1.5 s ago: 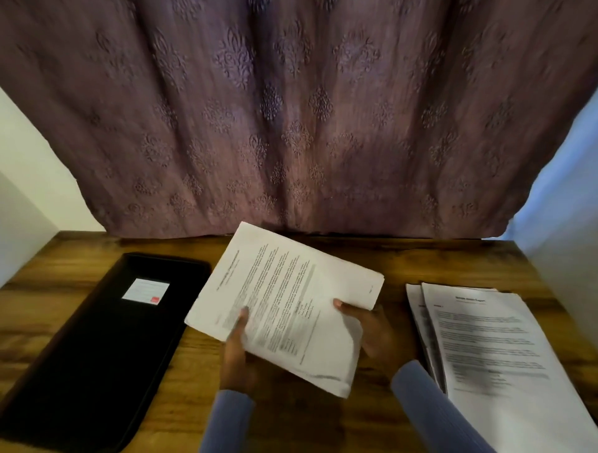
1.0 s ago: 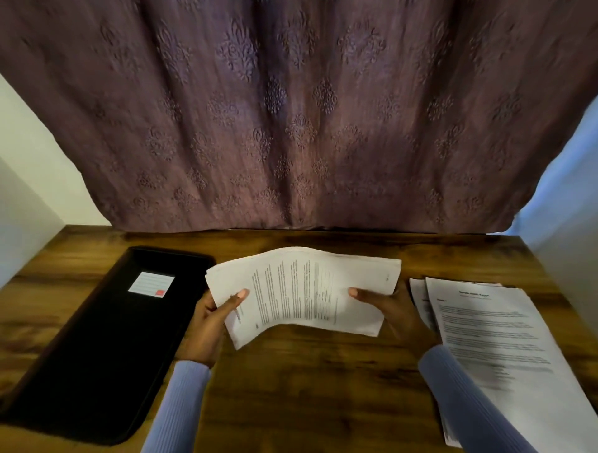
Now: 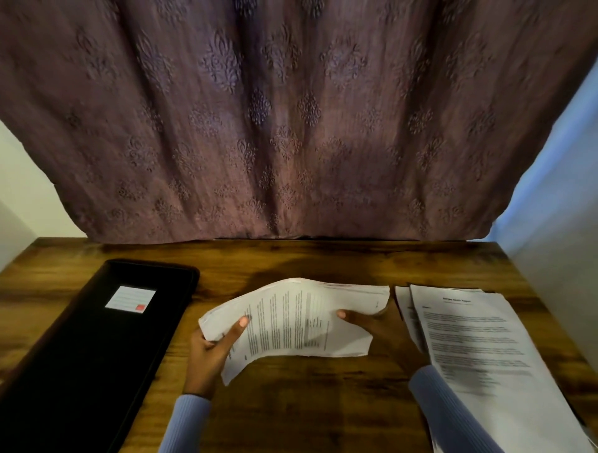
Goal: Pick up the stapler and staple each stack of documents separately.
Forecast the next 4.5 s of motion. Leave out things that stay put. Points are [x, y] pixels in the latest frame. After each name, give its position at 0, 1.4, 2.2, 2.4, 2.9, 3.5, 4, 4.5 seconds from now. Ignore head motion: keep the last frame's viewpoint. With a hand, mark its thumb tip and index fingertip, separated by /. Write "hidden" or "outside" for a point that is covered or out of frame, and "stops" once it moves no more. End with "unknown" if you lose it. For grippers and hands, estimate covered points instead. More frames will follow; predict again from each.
stack of printed white documents: [295, 320] [298, 337] [304, 353] [301, 356] [297, 341] [296, 335] [292, 326] [295, 326]
left hand: [245, 324]/[239, 306] [227, 308]/[231, 306] [236, 315]/[239, 306] [234, 318]/[236, 311] [226, 318]/[228, 318] [227, 317]/[227, 314] [225, 317]/[224, 317] [243, 385]/[239, 377]
right hand: [340, 314]/[349, 288] [361, 267]/[363, 265] [358, 285]/[360, 279] [355, 292]/[355, 288] [365, 337]/[366, 333] [373, 340]/[375, 333] [370, 343]/[372, 336] [371, 346]/[374, 338]

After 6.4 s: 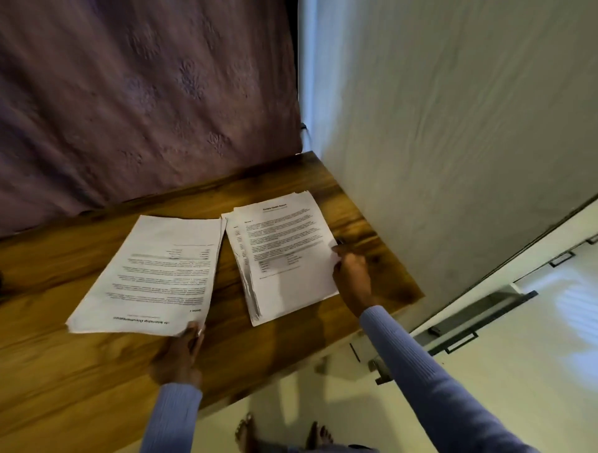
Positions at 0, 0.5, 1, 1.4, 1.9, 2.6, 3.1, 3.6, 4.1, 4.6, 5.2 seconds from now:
stack of printed white documents: [161, 273] [169, 275] [176, 277] [153, 285] [144, 288] [135, 289] [128, 290] [134, 291] [134, 294] stops
blue and silver stapler: hidden [348, 255] [333, 243] [217, 304] [197, 332] [186, 343] [186, 332] [191, 330] [189, 339] [177, 355] [166, 364]
right hand: [336, 254]/[332, 252] [350, 260]/[350, 259] [336, 249]/[335, 239] [218, 319]/[214, 306] [189, 336]/[183, 330] [164, 325]/[165, 327] [147, 338]/[159, 337] [152, 340]/[168, 331] [154, 332]/[162, 330] [149, 339]/[156, 358] [138, 356]/[140, 369]

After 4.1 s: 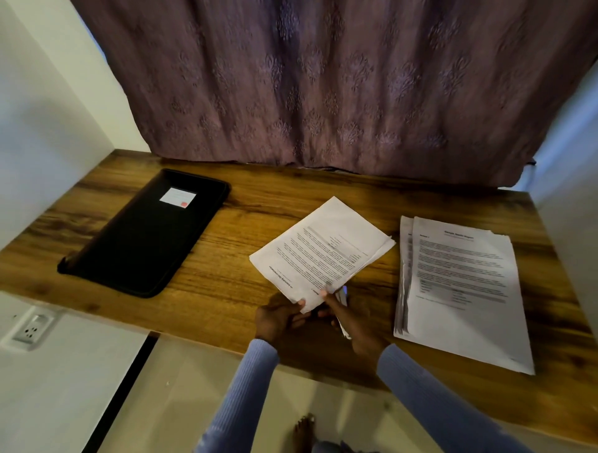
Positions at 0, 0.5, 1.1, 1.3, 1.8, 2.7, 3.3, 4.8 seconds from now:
stack of printed white documents: [320, 251] [321, 252] [321, 254] [319, 253] [318, 252] [315, 250] [315, 250] [349, 254]
blue and silver stapler: [342, 312] [332, 320] [323, 321] [324, 321] [323, 320] [324, 315] [343, 284] [544, 353]
left hand: [307, 303]/[299, 299] [305, 304]/[300, 303] [307, 309]/[303, 304] [309, 309]/[305, 303] [316, 292]/[309, 292] [307, 290]/[307, 295] [304, 301]/[297, 289] [499, 322]/[503, 327]
right hand: [322, 290]/[323, 291] [318, 294]/[314, 311] [305, 301]/[306, 313] [305, 301]/[304, 311] [305, 305]/[303, 308] [308, 298]/[307, 305] [326, 287]/[330, 280] [537, 344]/[559, 337]

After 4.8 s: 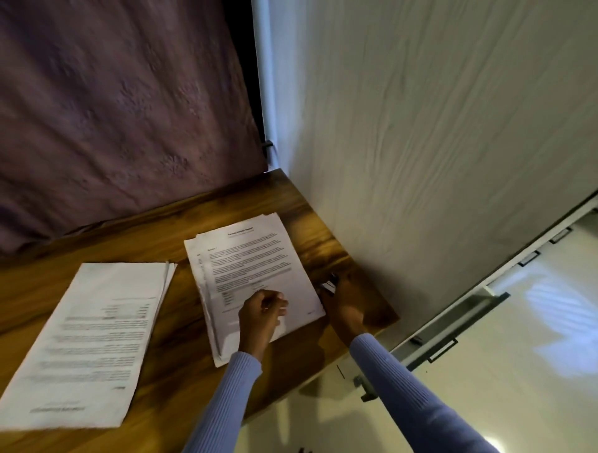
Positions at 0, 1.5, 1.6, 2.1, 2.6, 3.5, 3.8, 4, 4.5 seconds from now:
stack of printed white documents: [96, 336] [44, 338] [38, 341] outside outside [268, 279] [263, 280] [262, 280] [257, 273]
left hand: [279, 295]/[283, 297] [17, 398]/outside [6, 397]/outside outside outside [228, 274]/[231, 263] [228, 282]/[224, 267] [225, 281]/[219, 266] [84, 350]/[88, 351]
right hand: [319, 287]/[330, 271] [87, 350]/[85, 344] [76, 342]/[80, 332] outside [29, 291]/[41, 263] [287, 260]/[296, 244] [285, 256]/[285, 245] [282, 256]/[286, 242] [110, 346]/[104, 339]

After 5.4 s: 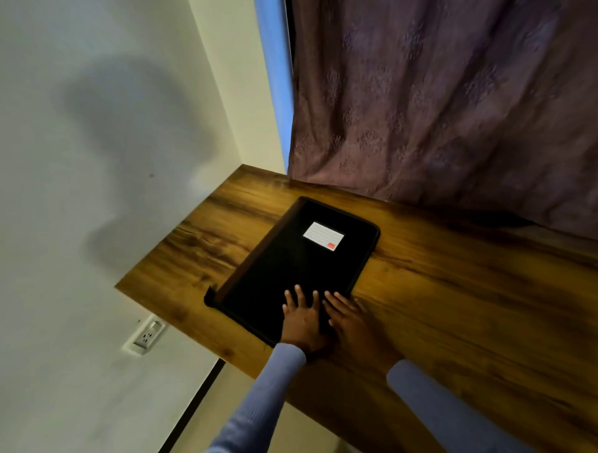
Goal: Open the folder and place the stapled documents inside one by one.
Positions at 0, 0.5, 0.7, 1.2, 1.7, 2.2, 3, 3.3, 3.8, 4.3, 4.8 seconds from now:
black zip folder with white label: [297, 271] [412, 305] [425, 316] [423, 322] [418, 330] [416, 324] [426, 331] [418, 328] [436, 322] [457, 334] [462, 342]
left hand: [331, 318]/[313, 285] [466, 414]/[455, 352] [386, 388]/[396, 336] [316, 349]/[310, 332] [447, 383]/[397, 316] [425, 348]/[427, 302] [493, 431]/[512, 349] [499, 424]/[509, 347] [542, 375]/[525, 309] [432, 397]/[458, 324] [466, 432]/[458, 347]
right hand: [330, 324]/[326, 316] [462, 358]/[451, 335] [476, 365]/[461, 343] [463, 370]/[467, 352] [465, 418]/[442, 361] [500, 367]/[486, 341] [518, 310]/[507, 287] [527, 313]/[513, 305] [551, 393]/[545, 388] [586, 378]/[577, 373] [587, 389]/[586, 395]

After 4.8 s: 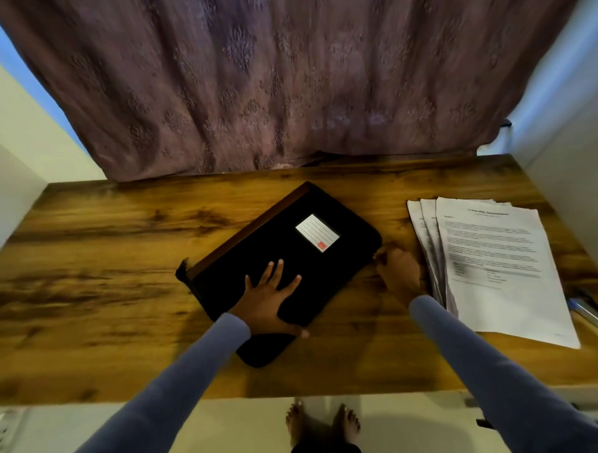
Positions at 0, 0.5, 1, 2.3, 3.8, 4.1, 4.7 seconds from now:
black zip folder with white label: [280, 268] [281, 264] [329, 261] [330, 264] [325, 261] [323, 255] [247, 280]
left hand: [306, 334]/[299, 273] [312, 309]/[308, 272] [363, 292]/[387, 276] [302, 315]/[282, 295] [345, 353]/[314, 316] [318, 322]/[306, 298] [190, 343]/[197, 341]
right hand: [382, 259]/[384, 264] [338, 301]/[334, 296] [403, 303]/[400, 300] [407, 321]/[406, 315] [392, 299]/[393, 290] [397, 265]/[384, 271] [335, 312]/[334, 308]

